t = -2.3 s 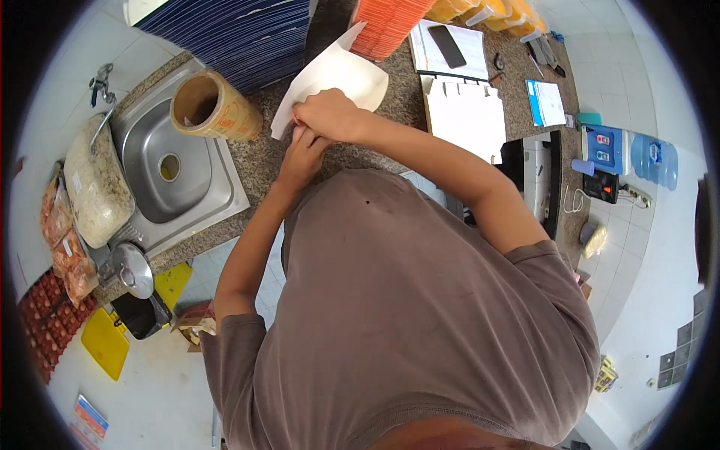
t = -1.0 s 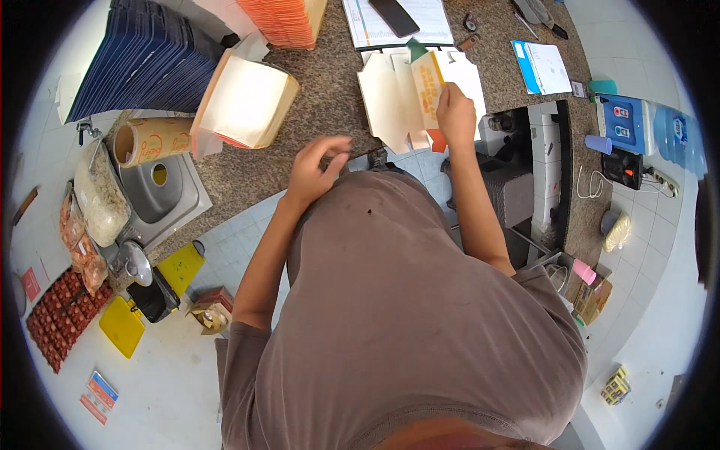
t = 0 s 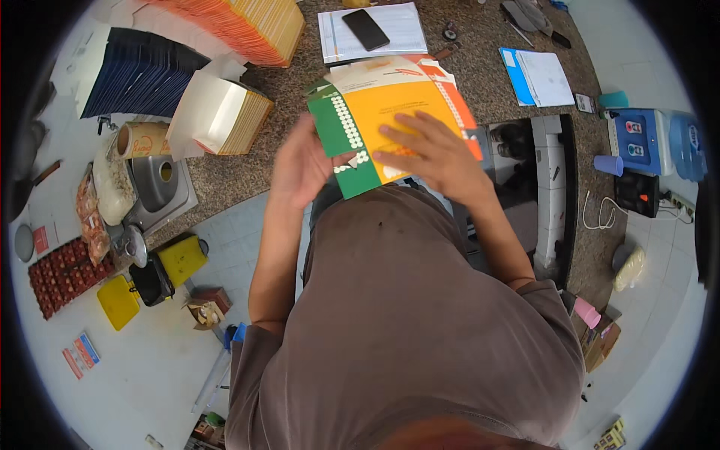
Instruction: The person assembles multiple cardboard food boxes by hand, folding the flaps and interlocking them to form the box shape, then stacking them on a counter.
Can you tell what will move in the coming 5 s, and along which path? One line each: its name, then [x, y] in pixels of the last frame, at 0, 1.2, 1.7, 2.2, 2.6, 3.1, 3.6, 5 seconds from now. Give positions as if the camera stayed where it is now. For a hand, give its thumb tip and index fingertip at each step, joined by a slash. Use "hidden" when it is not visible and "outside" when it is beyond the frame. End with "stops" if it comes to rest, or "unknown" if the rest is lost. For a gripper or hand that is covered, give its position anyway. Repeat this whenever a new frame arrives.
orange, yellow and green cardboard food box: [388, 121] [301, 119] [349, 136] [361, 182] [347, 164] [386, 119] [369, 134] [320, 130]
left hand: [309, 116]/[338, 109] [325, 136]/[338, 118] [352, 159]/[362, 157] [372, 203]/[380, 189] [371, 187]/[361, 151] [349, 168]/[346, 150] [346, 185]/[345, 182] [292, 141]/[307, 118]
right hand: [419, 156]/[379, 151] [367, 152]/[356, 128] [383, 157]/[386, 133] [367, 167]/[356, 152] [370, 203]/[348, 162] [479, 110]/[450, 100] [391, 175]/[394, 169] [344, 199]/[340, 159]

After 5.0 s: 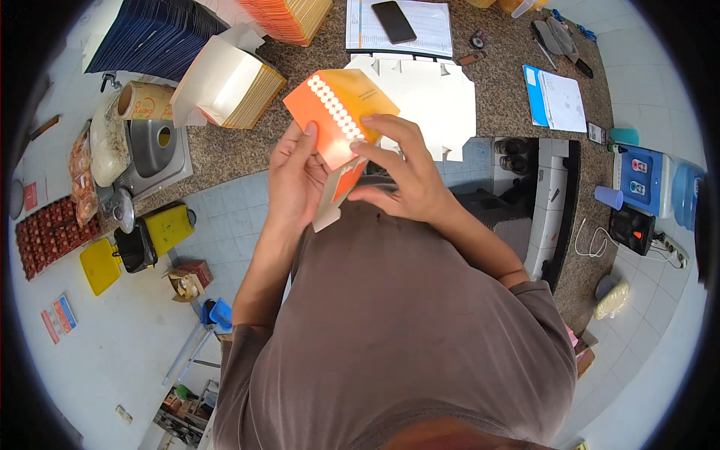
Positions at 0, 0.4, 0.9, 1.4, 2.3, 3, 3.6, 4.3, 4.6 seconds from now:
orange, yellow and green cardboard food box: [343, 118] [307, 118] [247, 102] [258, 102] [206, 78] [203, 82] [211, 84] stops
orange, yellow and green cardboard food box: [425, 101] [425, 101] [425, 101] [425, 101] [425, 101] [425, 101] [409, 107] [400, 105] [375, 107]
left hand: [307, 125]/[325, 102] [317, 137]/[329, 114] [295, 130]/[321, 121] [276, 155]/[283, 147] [230, 129]/[234, 119] [236, 130]/[232, 121] [257, 152]/[255, 143] [345, 145]/[345, 132] [347, 104]/[343, 88]
right hand: [353, 194]/[356, 152] [350, 155]/[348, 111] [320, 145]/[317, 115] [303, 161]/[319, 159] [221, 116]/[226, 107] [216, 110]/[226, 90] [361, 110]/[385, 98] [396, 114]/[399, 105] [355, 140]/[357, 123]

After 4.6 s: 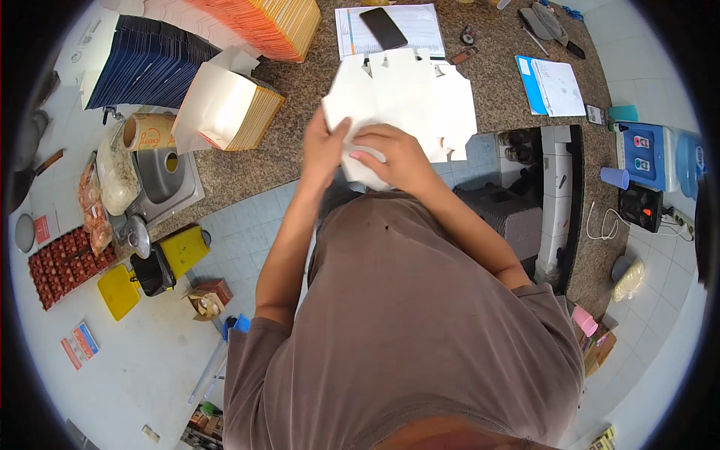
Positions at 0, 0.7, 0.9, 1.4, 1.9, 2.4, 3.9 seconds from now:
orange, yellow and green cardboard food box: [377, 118] [387, 131] [330, 119] [314, 118] [330, 121] [374, 206] [364, 147]
left hand: [349, 117]/[344, 102] [344, 127]/[350, 115] [340, 123]/[344, 108] [334, 136]/[341, 116] [347, 139]/[353, 121] [378, 210]/[390, 193] [354, 197]/[365, 193]
right hand: [361, 152]/[362, 135] [407, 175]/[383, 162] [421, 147]/[416, 115] [386, 176]/[375, 142] [369, 152]/[367, 124] [381, 206]/[370, 194] [408, 171]/[412, 170]

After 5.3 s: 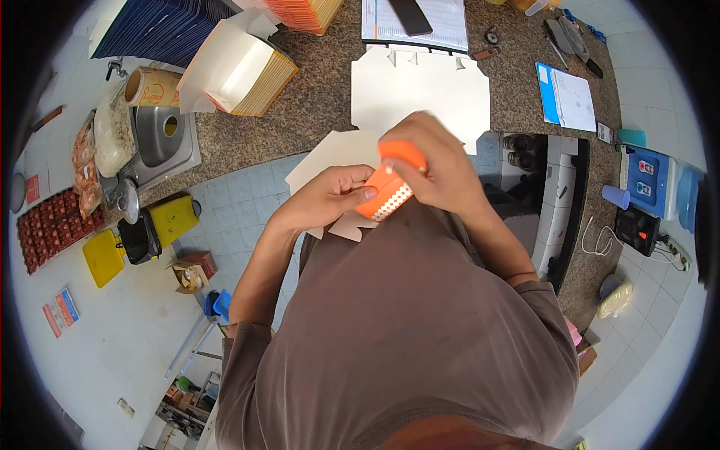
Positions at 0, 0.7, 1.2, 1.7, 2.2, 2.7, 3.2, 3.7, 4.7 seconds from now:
orange, yellow and green cardboard food box: [366, 180] [362, 116] [341, 101] [348, 88] [190, 88] [226, 58] [233, 65] [225, 69] [225, 69]
orange, yellow and green cardboard food box: [420, 90] [420, 90] [420, 90] [420, 90] [420, 90] [420, 90] [420, 90] [404, 94] [406, 106]
left hand: [376, 192]/[391, 187] [344, 110]/[362, 92] [348, 115]/[371, 105] [344, 163]/[352, 155] [233, 115]/[230, 96] [242, 113]/[243, 106] [249, 114]/[249, 101] [245, 138]/[238, 128] [310, 93]/[309, 75]
right hand: [390, 165]/[390, 147] [375, 176]/[380, 140] [380, 135]/[377, 103] [361, 168]/[375, 149] [211, 137]/[213, 125] [228, 99]/[231, 90] [216, 103]/[229, 97] [372, 100]/[399, 87] [488, 111]/[487, 96]

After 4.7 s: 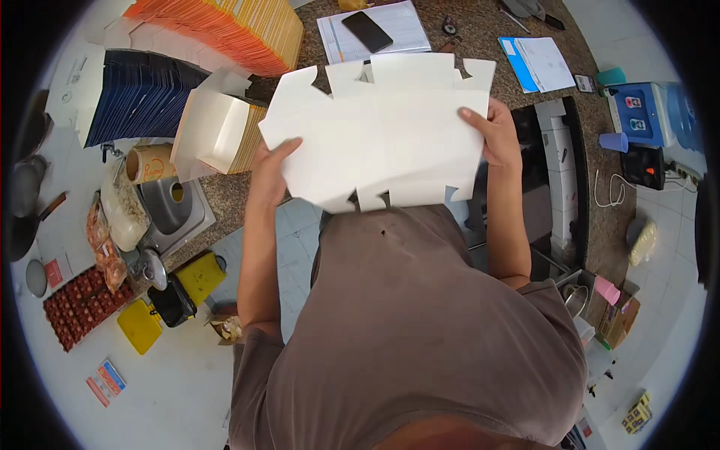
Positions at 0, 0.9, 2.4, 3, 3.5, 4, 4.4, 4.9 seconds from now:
orange, yellow and green cardboard food box: [380, 133] [325, 106] [381, 165] [383, 150] [345, 206] [324, 263] [258, 265] [190, 297]
left hand: [297, 138]/[292, 121] [338, 127]/[351, 109] [391, 181]/[376, 140] [361, 182]/[369, 175] [357, 226]/[366, 217] [326, 272]/[335, 259] [244, 278]/[241, 261] [167, 303]/[178, 292]
right hand: [462, 106]/[458, 91] [382, 161]/[368, 130] [390, 208]/[377, 171] [426, 145]/[423, 114] [354, 201]/[347, 194] [298, 258]/[294, 257] [255, 262]/[238, 262] [175, 300]/[158, 287]

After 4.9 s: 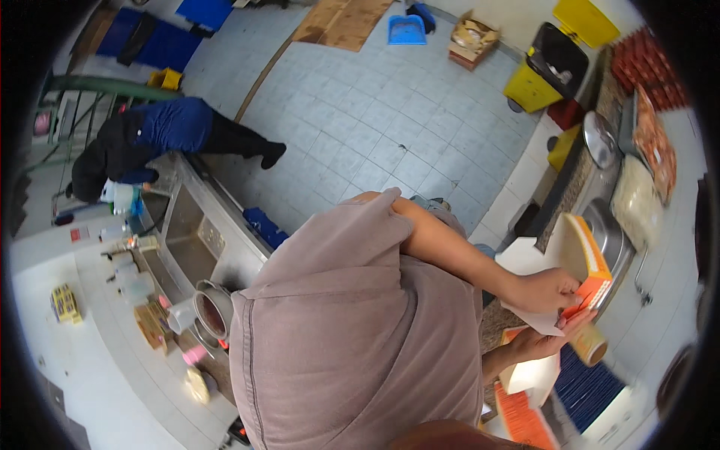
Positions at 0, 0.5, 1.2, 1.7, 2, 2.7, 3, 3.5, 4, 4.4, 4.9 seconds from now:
orange, yellow and green cardboard food box: [560, 268] [565, 196] [505, 362] [551, 390] [537, 386] [539, 384] [544, 385] [531, 396] stops
orange, yellow and green cardboard food box: [423, 400] [423, 400] [423, 400] [423, 400] [423, 400] [423, 400] [423, 400] [420, 397] [437, 428] [444, 433] [444, 442]
left hand: [580, 303]/[565, 311] [583, 238]/[568, 241] [554, 330]/[557, 338] [526, 329]/[530, 337] [521, 332]/[524, 338] [514, 335]/[514, 345] [515, 339]/[520, 348] [484, 349]/[488, 358] [447, 413]/[450, 411] [499, 405]/[506, 401] [458, 422]/[457, 421]
right hand: [566, 321]/[587, 311] [575, 246]/[592, 245] [457, 339]/[468, 343] [537, 346]/[536, 352] [531, 343]/[534, 347] [547, 342]/[535, 344] [533, 366]/[527, 372] [447, 371]/[440, 386] [436, 411]/[436, 410] [408, 446]/[413, 447] [423, 432]/[439, 437]

